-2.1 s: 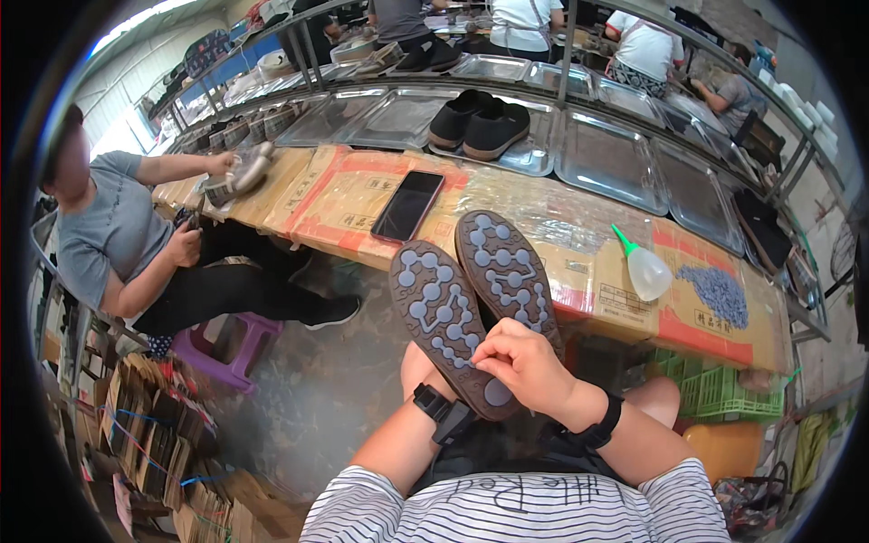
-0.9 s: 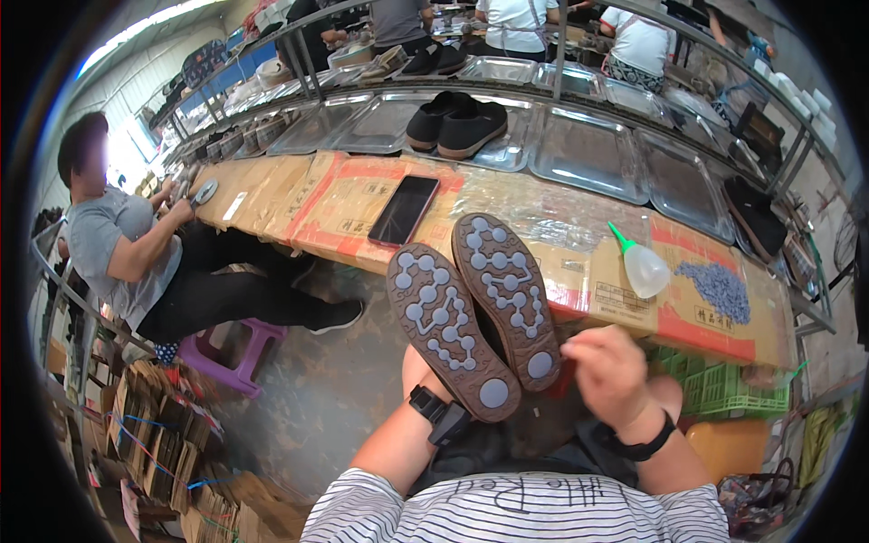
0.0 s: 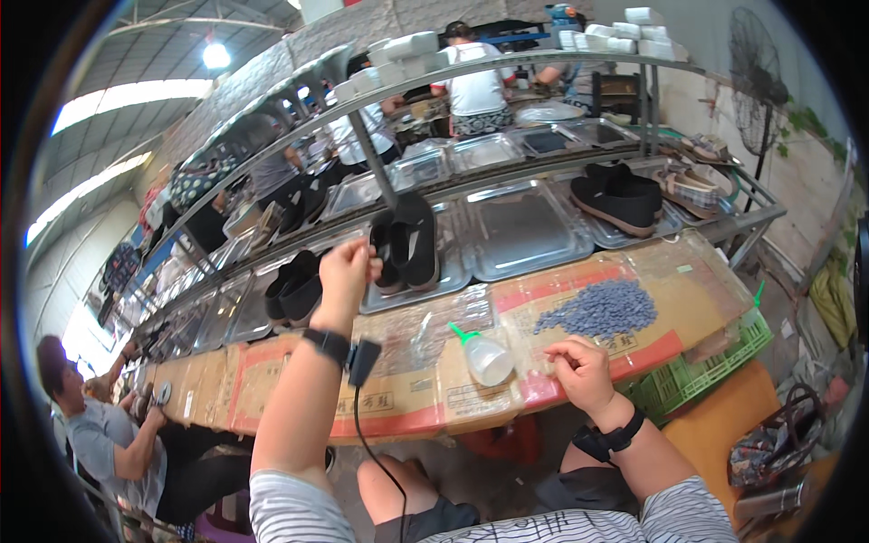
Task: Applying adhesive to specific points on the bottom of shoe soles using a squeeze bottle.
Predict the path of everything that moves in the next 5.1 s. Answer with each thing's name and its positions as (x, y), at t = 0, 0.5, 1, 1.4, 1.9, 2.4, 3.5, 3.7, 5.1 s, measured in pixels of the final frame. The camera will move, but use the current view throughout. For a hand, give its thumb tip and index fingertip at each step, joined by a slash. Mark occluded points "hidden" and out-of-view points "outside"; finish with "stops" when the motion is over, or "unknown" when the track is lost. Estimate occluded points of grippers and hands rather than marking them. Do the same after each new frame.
pair of black slip-on shoes: (616, 197) (611, 198) (589, 199) (426, 293) (404, 397) hidden hidden hidden hidden
squeeze bottle with green nozzle: (486, 360) (486, 360) (486, 360) (486, 360) (486, 360) (491, 352) (461, 454) (458, 457) (400, 492)
left hand: (366, 252)/(371, 247) (363, 386)/(371, 387) (368, 387)/(376, 389) (353, 391)/(360, 388) (413, 410)/(397, 420) unknown
right hand: (558, 357)/(549, 352) (654, 220)/(643, 198) (587, 196)/(597, 183) (455, 316)/(474, 284) (417, 500)/(414, 494) (496, 376)/(509, 331) (467, 472)/(473, 425) (466, 474)/(470, 429) (421, 506)/(412, 459)

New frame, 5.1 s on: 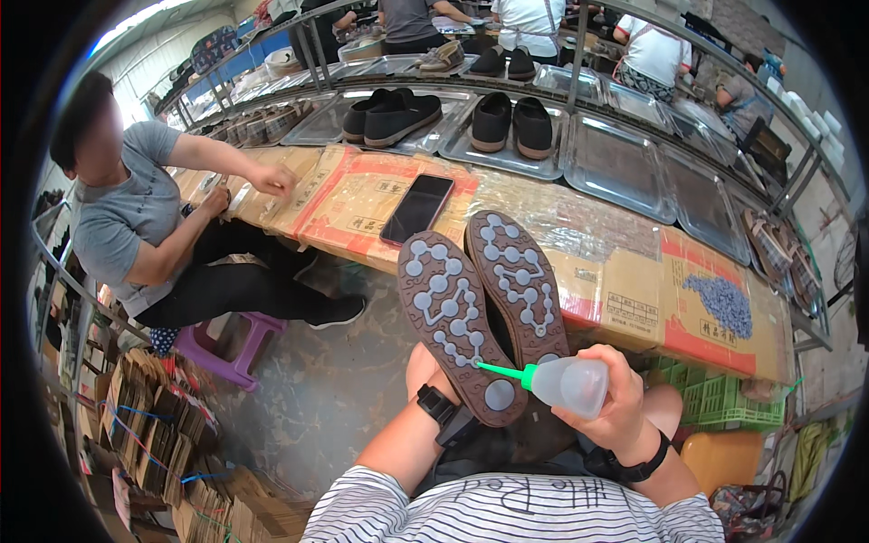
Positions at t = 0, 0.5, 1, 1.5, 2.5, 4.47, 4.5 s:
squeeze bottle with green nozzle: (568, 384) (647, 275) stops
right hand: (553, 407)/(584, 350) (634, 292)/(665, 261) (687, 294)/(689, 292) (682, 291)/(683, 285) (549, 346)/(545, 330) (485, 358)/(485, 353) (485, 358)/(485, 353)

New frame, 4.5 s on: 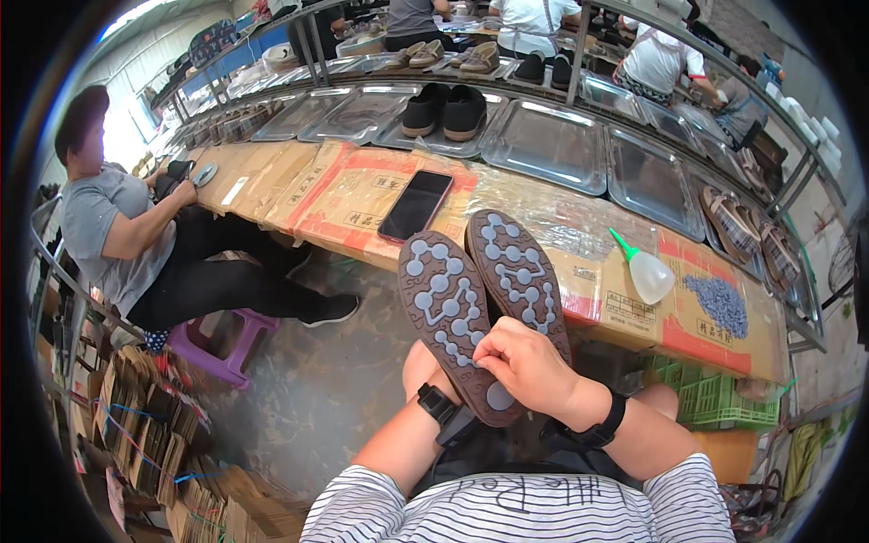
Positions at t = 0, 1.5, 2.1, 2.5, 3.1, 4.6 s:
right hand: (485, 359)/(485, 354) (684, 302)/(683, 289) (669, 306)/(665, 299) (689, 303)/(680, 308) (696, 298)/(684, 319) (698, 302)/(687, 326)

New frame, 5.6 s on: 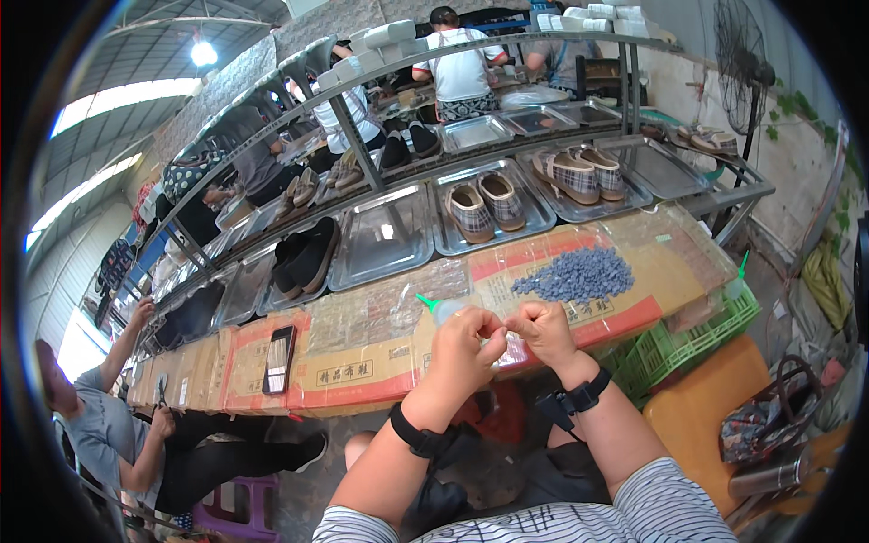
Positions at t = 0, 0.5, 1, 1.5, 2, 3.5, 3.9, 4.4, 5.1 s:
left hand: (501, 331)/(492, 332) (505, 330)/(499, 330) (510, 328)/(503, 326) (507, 327)/(504, 325) (510, 327)/(506, 326) (517, 327)/(512, 323) (531, 317)/(527, 312) (551, 305)/(544, 301) (553, 304)/(550, 301)

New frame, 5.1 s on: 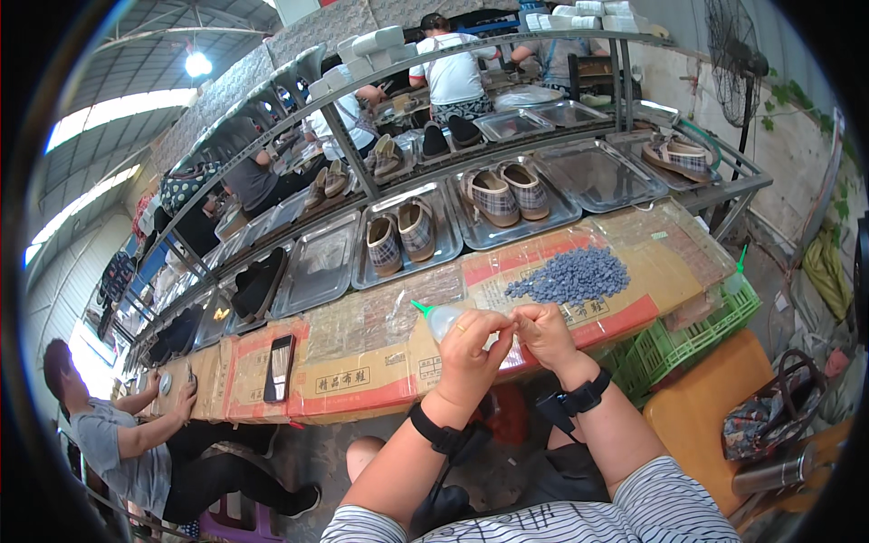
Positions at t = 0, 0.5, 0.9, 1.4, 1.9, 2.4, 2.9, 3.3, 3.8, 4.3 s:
left hand: (510, 327)/(505, 324) (510, 326)/(505, 324) (512, 326)/(507, 323) (513, 325)/(511, 323) (513, 325)/(511, 323) (511, 326)/(504, 324) (503, 329)/(499, 325) (500, 330)/(498, 327) (483, 332)/(478, 333) (449, 415)/(453, 407)

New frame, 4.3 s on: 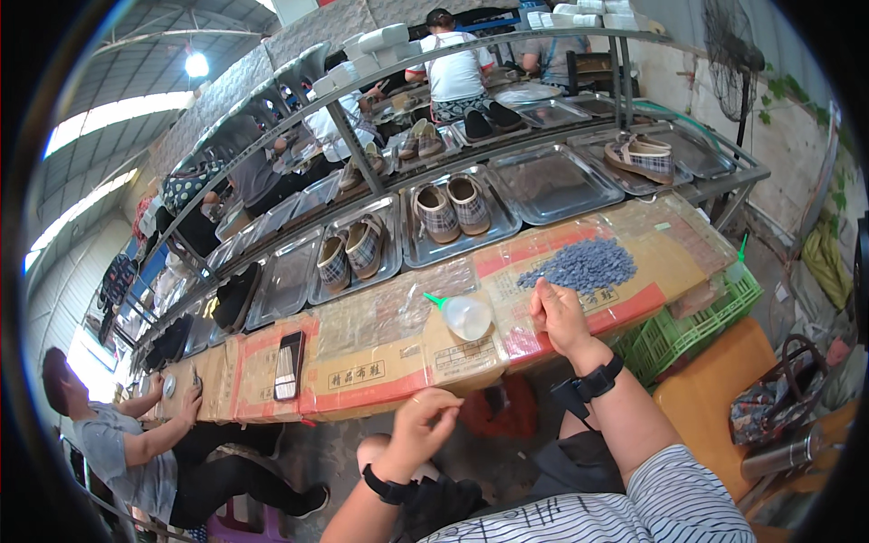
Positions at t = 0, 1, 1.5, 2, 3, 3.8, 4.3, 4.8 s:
left hand: (453, 411)/(457, 403) (501, 427)/(492, 428) (502, 422)/(497, 424) (512, 431)/(501, 431) (513, 428)/(514, 425) (523, 419)/(514, 421) (519, 426)/(510, 423) (518, 426)/(512, 422)
right hand: (543, 278)/(537, 315) (582, 267)/(567, 275) unknown

